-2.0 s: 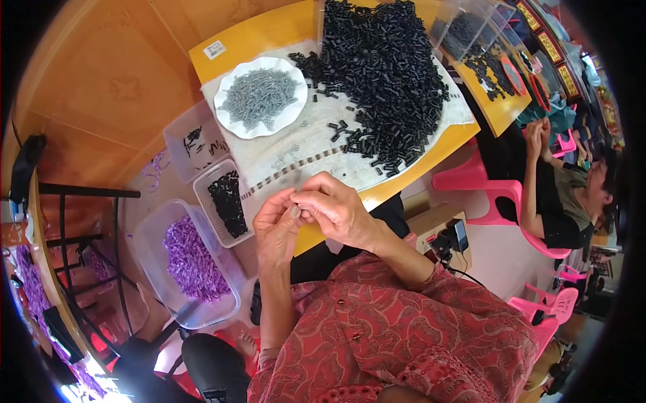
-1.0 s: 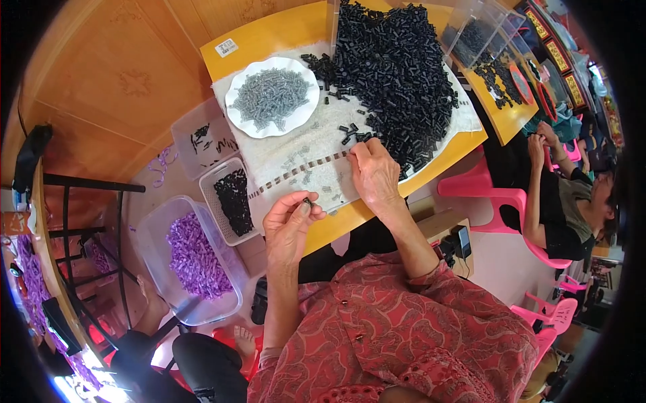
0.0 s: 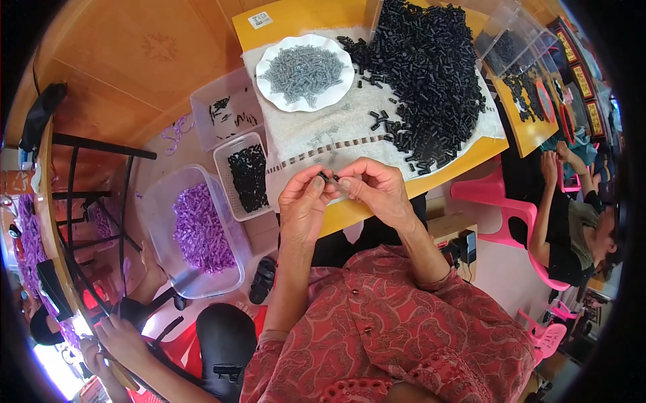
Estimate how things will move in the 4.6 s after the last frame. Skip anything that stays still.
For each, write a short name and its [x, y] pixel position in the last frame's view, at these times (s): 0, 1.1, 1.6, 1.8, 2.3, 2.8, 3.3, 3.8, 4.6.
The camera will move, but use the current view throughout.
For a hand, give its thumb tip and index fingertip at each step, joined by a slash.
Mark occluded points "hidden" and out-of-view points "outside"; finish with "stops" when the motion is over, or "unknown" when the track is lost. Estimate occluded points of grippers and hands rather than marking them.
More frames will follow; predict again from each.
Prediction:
small black plastic cap: [335, 179] [329, 182] stops
right hand: [346, 182]/[340, 176] [340, 187]/[335, 183] [339, 184]/[332, 179] [334, 186]/[329, 181] [334, 184]/[329, 180] [331, 186]/[327, 181] [333, 184]/[329, 179] stops

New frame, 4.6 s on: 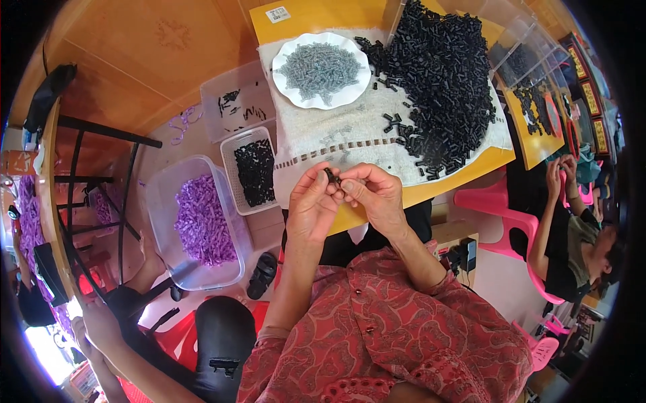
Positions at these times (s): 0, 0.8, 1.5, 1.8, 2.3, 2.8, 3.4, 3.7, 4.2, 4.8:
small black plastic tube: [328, 172] [330, 175] [329, 172] [333, 174] [337, 179] [340, 182] [337, 181] [336, 182] [338, 187] [342, 181]
small black plastic cap: [336, 179] [345, 178] [347, 176] [347, 176] [344, 180] [346, 183] [341, 183] [342, 186] [342, 191] [347, 187]
left hand: [319, 176]/[324, 164] [321, 179]/[326, 163] [328, 183]/[326, 162] [327, 182]/[328, 166] [331, 183]/[333, 170] [335, 185]/[338, 175] [331, 184]/[334, 170] [330, 185]/[332, 167] [332, 186]/[327, 163] [354, 203]/[338, 162]
right hand: [348, 185]/[343, 177] [354, 185]/[350, 177] [355, 184]/[353, 174] [357, 182]/[352, 176] [356, 182]/[352, 179] [356, 185]/[353, 181] [350, 187]/[348, 183] [351, 188]/[351, 179] [346, 197]/[336, 177] [350, 196]/[347, 177]

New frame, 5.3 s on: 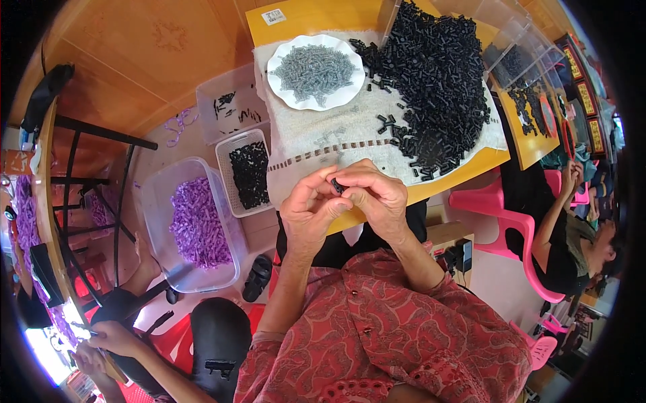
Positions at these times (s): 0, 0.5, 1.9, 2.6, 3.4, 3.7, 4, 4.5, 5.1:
small black plastic tube: hidden hidden hidden hidden hidden hidden [383, 132] [358, 162] [318, 179]
left hand: [348, 200]/[332, 169] [346, 198]/[334, 164] [334, 184]/[337, 175] [327, 177]/[329, 169] [255, 171]/[254, 164] [286, 173]/[285, 164] [299, 175]/[297, 164] [325, 178]/[326, 167] [311, 178]/[317, 168]
right hand: [344, 195]/[341, 179] [346, 195]/[345, 177] [352, 188]/[356, 182] [357, 183]/[359, 177] [385, 173]/[386, 167] [393, 143]/[397, 140] [380, 139]/[389, 133] [360, 171]/[367, 161] [359, 178]/[360, 169]

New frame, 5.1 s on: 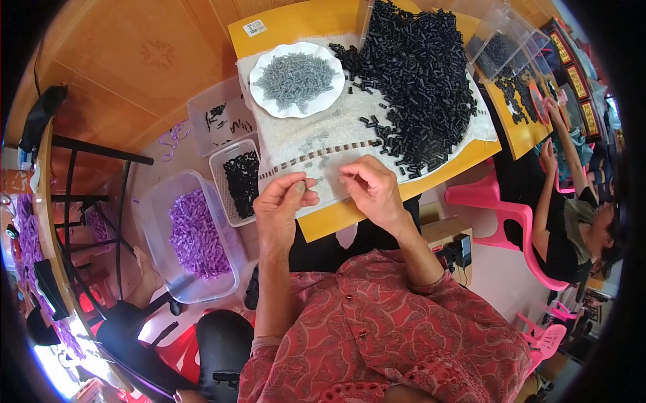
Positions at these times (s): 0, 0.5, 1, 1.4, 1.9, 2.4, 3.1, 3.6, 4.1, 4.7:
left hand: [298, 184]/[303, 174] [284, 182]/[286, 170] [286, 181]/[290, 171] [287, 182]/[290, 171] [299, 186]/[295, 168] [308, 189]/[306, 174] [311, 190]/[312, 176] [310, 191]/[312, 178] [307, 191]/[311, 178] [296, 188]/[298, 171]
right hand: [345, 181]/[345, 172] [349, 168]/[343, 158] [346, 159]/[338, 151] [331, 152]/[332, 147] [332, 165]/[335, 162] [323, 177]/[327, 176] [327, 178]/[332, 179] [326, 180]/[333, 180] [326, 181]/[330, 183] [324, 181]/[325, 180]

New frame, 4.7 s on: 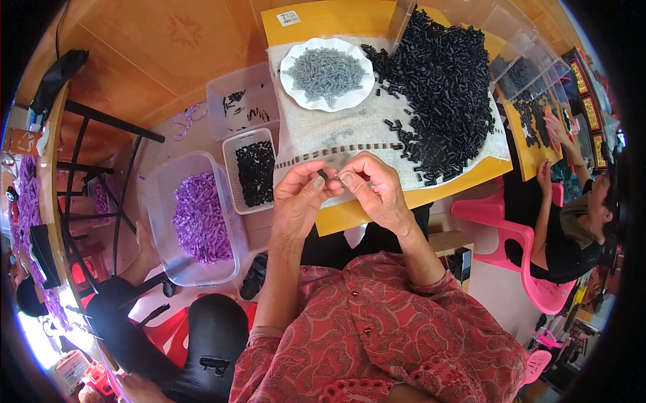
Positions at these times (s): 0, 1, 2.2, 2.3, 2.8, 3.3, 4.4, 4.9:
small black plastic cap: hidden hidden hidden hidden [392, 128] [369, 150] [357, 160] [359, 166]
right hand: [347, 176]/[348, 176] [337, 179]/[342, 179] [406, 144]/[408, 140] [407, 136]/[409, 130] [397, 136]/[398, 127] [371, 159]/[373, 153] [361, 168]/[357, 158] [362, 174]/[361, 157]

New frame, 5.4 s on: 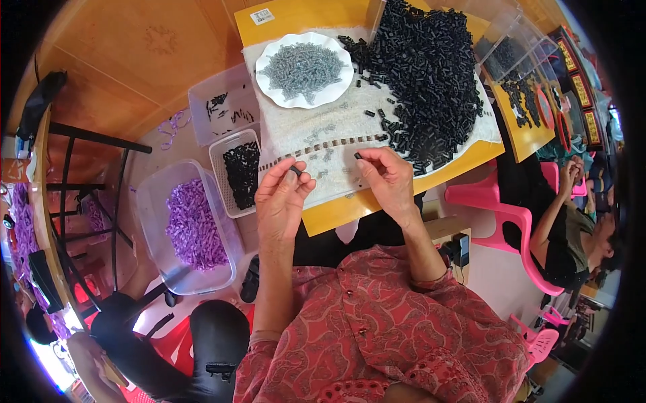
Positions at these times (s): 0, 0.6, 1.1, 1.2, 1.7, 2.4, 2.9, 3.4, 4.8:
small black plastic tube: [296, 170] [288, 170] [283, 169] [281, 169] [279, 169] [270, 168] [272, 168] [281, 169] [298, 171]
right hand: [363, 164]/[363, 156] [355, 172]/[350, 165] [369, 179]/[368, 175] [363, 181]/[363, 177] [355, 179]/[359, 175] [337, 171]/[326, 161] [337, 158]/[325, 145] [324, 146]/[319, 141] [316, 175]/[315, 171]

